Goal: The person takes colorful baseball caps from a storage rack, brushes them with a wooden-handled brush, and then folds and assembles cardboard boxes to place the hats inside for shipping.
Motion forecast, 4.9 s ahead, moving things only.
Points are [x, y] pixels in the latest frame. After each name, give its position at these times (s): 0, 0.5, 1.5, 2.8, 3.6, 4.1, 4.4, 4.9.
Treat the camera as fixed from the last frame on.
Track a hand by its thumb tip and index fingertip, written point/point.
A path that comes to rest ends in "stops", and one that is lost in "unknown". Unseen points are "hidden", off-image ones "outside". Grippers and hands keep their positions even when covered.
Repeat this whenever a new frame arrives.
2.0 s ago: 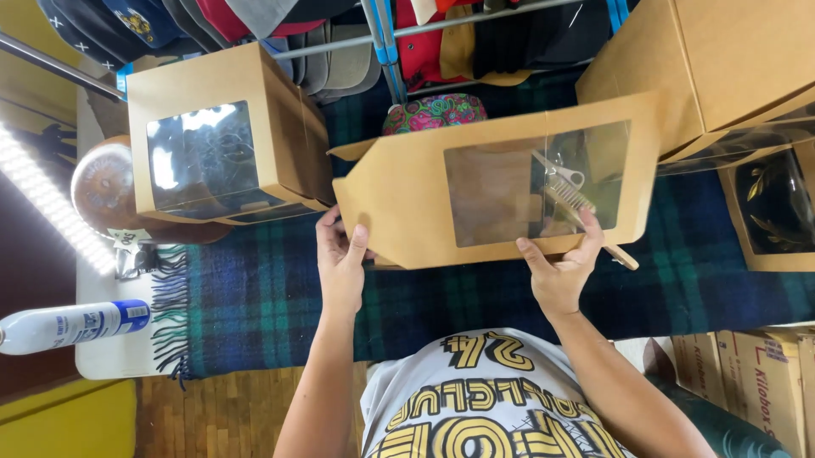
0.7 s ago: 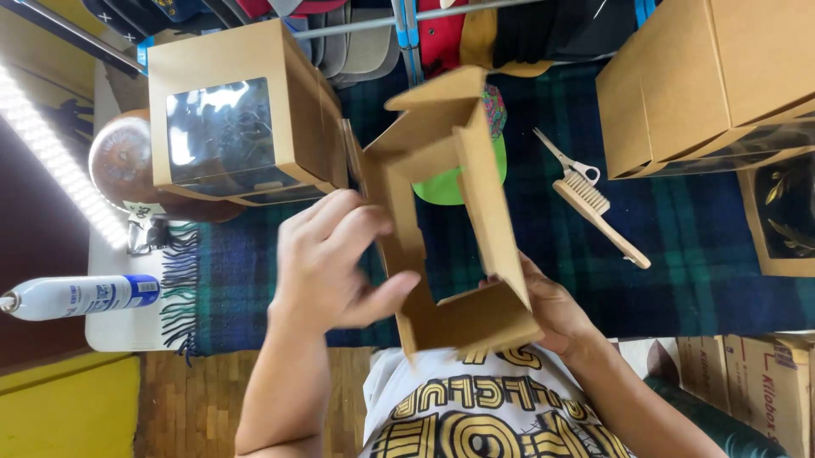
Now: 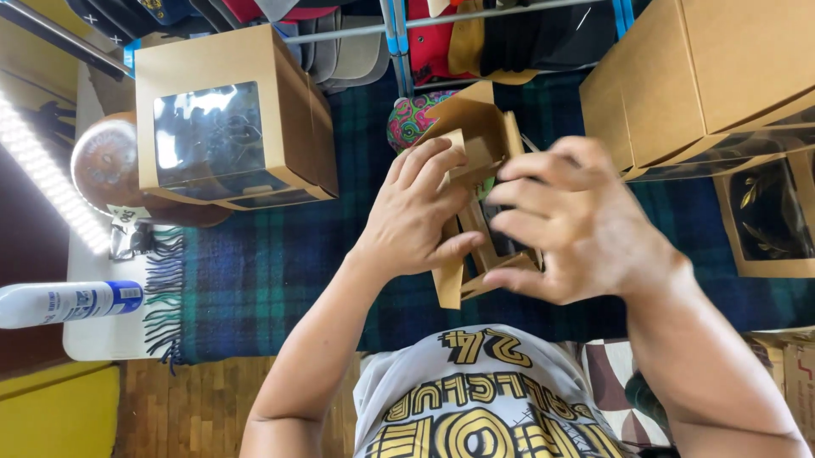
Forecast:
cardboard box with clear window: [481, 197] [514, 197] [526, 187] [480, 259] [470, 261] [472, 260] [466, 258] [460, 262]
left hand: [485, 239]/[463, 198] [514, 210]/[473, 195] [506, 207]/[494, 163] [469, 233]/[468, 184] [471, 231]/[471, 206] [475, 240]/[458, 210] [464, 242]/[457, 208] [463, 239]/[462, 210]
right hand: [480, 283]/[504, 227] [547, 305]/[552, 297] [513, 213]/[520, 201] [495, 212]/[479, 182] [506, 252]/[474, 221] [493, 249]/[490, 241] [551, 221]/[518, 181] [470, 241]/[489, 200]

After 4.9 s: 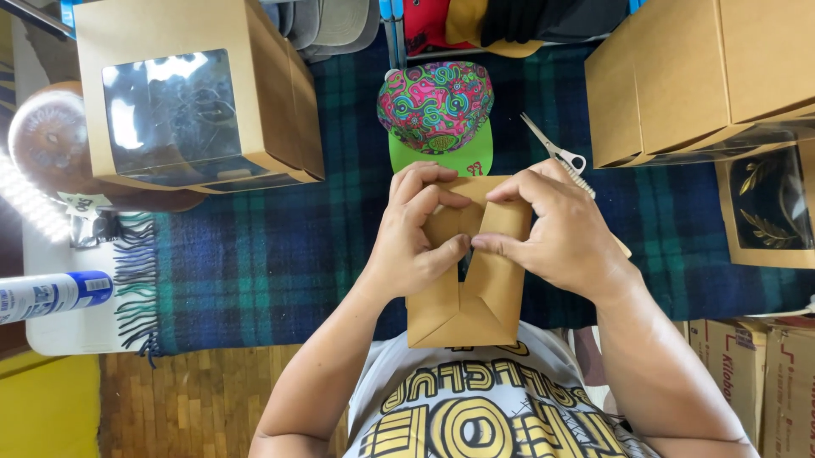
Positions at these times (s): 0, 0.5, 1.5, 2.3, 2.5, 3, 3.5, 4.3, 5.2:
cardboard box with clear window: [463, 265] [461, 265] [436, 256] [420, 238] [457, 257] [408, 259] [348, 227] [387, 227] [369, 235]
left hand: [467, 239]/[467, 207] [462, 230]/[461, 203] [447, 225]/[439, 166] [332, 204]/[361, 197] [342, 200]/[362, 203] [349, 389]/[354, 239] [268, 229]/[256, 219] [316, 197]/[306, 212] [316, 293]/[279, 218]
right hand: [475, 242]/[496, 196] [463, 234]/[462, 217] [529, 205]/[532, 179] [500, 229]/[501, 202] [585, 241]/[570, 230] [431, 269]/[412, 255] [445, 268]/[435, 260] [486, 275]/[492, 251] [444, 191]/[447, 163]

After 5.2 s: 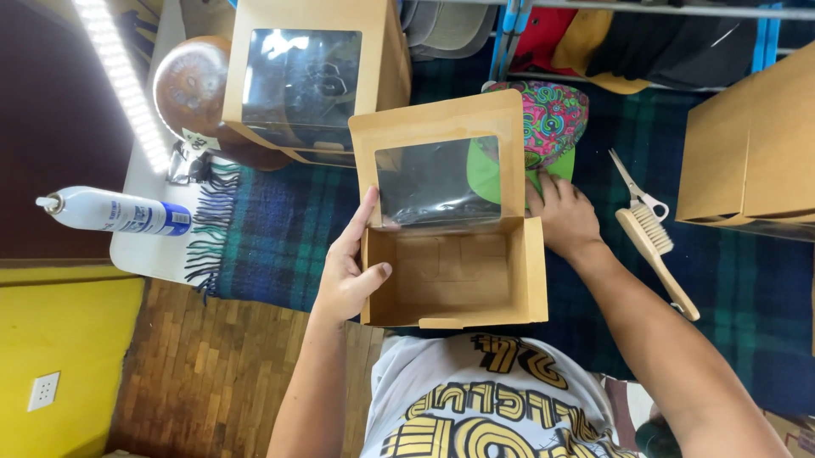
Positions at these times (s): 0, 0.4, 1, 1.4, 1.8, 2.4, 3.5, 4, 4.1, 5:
cardboard box with clear window: [448, 229] [467, 213] [584, 175] [590, 197] [583, 182] [577, 217] [595, 205] [590, 215] [590, 212] [564, 196]
pink swirl-patterned cap with green brim: [541, 134] [661, 85] [672, 170] [605, 200] [555, 218] [554, 227] [577, 216] stops
left hand: [387, 271]/[371, 194] [394, 250]/[394, 174] [505, 200]/[531, 117] [491, 169]/[497, 190] [504, 244]/[515, 153] [510, 269]/[524, 179] [505, 207]/[554, 185] [497, 217]/[521, 167] [500, 218]/[520, 162] [482, 181]/[471, 153]
right hand: [516, 207]/[526, 180] [664, 173]/[665, 166] [724, 277]/[715, 251] [690, 271]/[664, 245] [618, 247]/[568, 236] [532, 288]/[566, 290] [600, 283]/[598, 276] [626, 252]/[650, 205] [635, 255]/[663, 201] [663, 208]/[734, 169]

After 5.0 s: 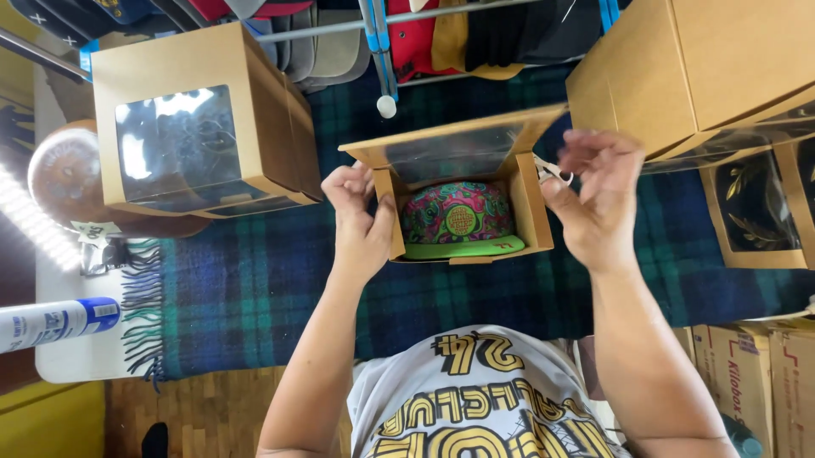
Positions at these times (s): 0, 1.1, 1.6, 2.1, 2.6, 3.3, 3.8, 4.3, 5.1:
cardboard box with clear window: [461, 193] [461, 202] [463, 207] [469, 203] [472, 200] [468, 200] [469, 204] [473, 206] [439, 164]
pink swirl-patterned cap with green brim: [458, 219] [458, 219] [458, 219] [458, 219] [458, 219] [458, 219] [458, 219] [458, 219] [439, 178]
left hand: [385, 197]/[362, 176] [400, 246]/[408, 223] [402, 252]/[405, 233] [463, 261]/[466, 255] [468, 259]/[465, 249] [463, 251]/[462, 256] [471, 254]/[457, 254] [444, 265]/[361, 205] [402, 244]/[380, 210]
right hand: [542, 184]/[590, 134] [527, 232]/[530, 223] [533, 244]/[532, 237] [533, 245]/[537, 235] [534, 245]/[538, 235] [531, 242]/[535, 232] [491, 278]/[537, 235] [532, 247]/[570, 216] [461, 260]/[507, 210]

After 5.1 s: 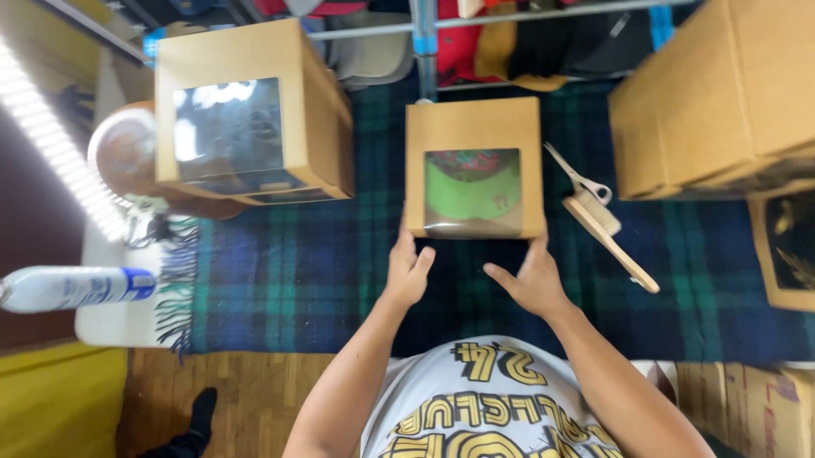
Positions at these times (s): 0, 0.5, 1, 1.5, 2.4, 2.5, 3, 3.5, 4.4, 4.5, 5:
cardboard box with clear window: [474, 168] [482, 199] [158, 87] [185, 71] [175, 67] stops
pink swirl-patterned cap with green brim: [472, 182] [468, 214] [147, 102] [194, 78] [189, 84] stops
olive patterned cap with brown brim: hidden hidden hidden hidden hidden hidden outside outside outside outside [490, 193]
left hand: [430, 244]/[410, 209] [417, 267]/[387, 224] [4, 213]/[48, 141] [106, 176]/[124, 154] [448, 260]/[427, 221] [447, 244]/[429, 216] outside outside [484, 89]/[428, 12] [492, 132]/[468, 77] [464, 238]/[425, 197]
right hand: [486, 266]/[537, 220] [498, 291]/[528, 245] [299, 164]/[286, 117] [283, 187]/[292, 105] [510, 204]/[517, 176] [544, 102]/[560, 69] outside outside [579, 38]/outside [543, 117]/[566, 49] [507, 239]/[524, 210]

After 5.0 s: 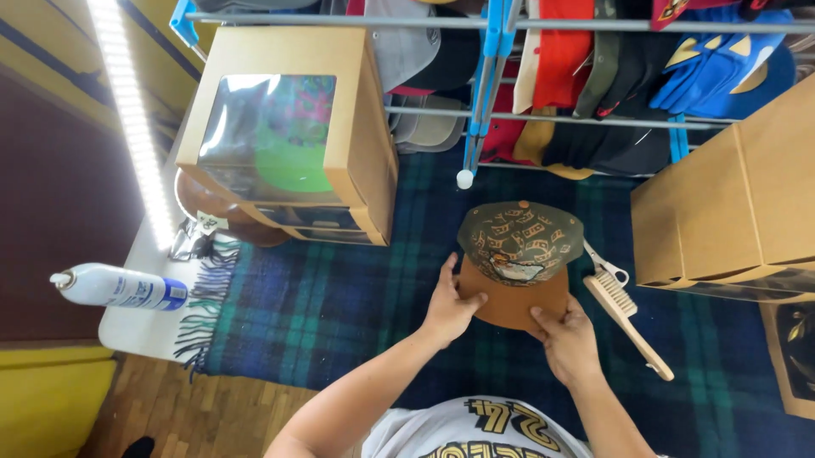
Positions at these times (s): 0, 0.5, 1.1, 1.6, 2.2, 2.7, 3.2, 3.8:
olive patterned cap with brown brim: [518, 261] [508, 251] [516, 242] [489, 235] [501, 243] [501, 242] [511, 241] [521, 237]
wooden-handled brush: [625, 322] [625, 322] [625, 322] [629, 314] [571, 295] [596, 297] [539, 295] [511, 290]
left hand: [490, 298]/[457, 255] [498, 331]/[480, 275] [478, 291]/[459, 254] [452, 265]/[470, 250] [443, 262]/[481, 255] [436, 263]/[481, 253] [456, 275]/[510, 265] [489, 311]/[513, 279]
right hand: [529, 305]/[547, 282] [489, 328]/[513, 281] [517, 306]/[555, 273] [598, 323]/[633, 322] [562, 307]/[576, 290] [588, 309]/[599, 285] [536, 309]/[547, 289] [518, 290]/[515, 278]

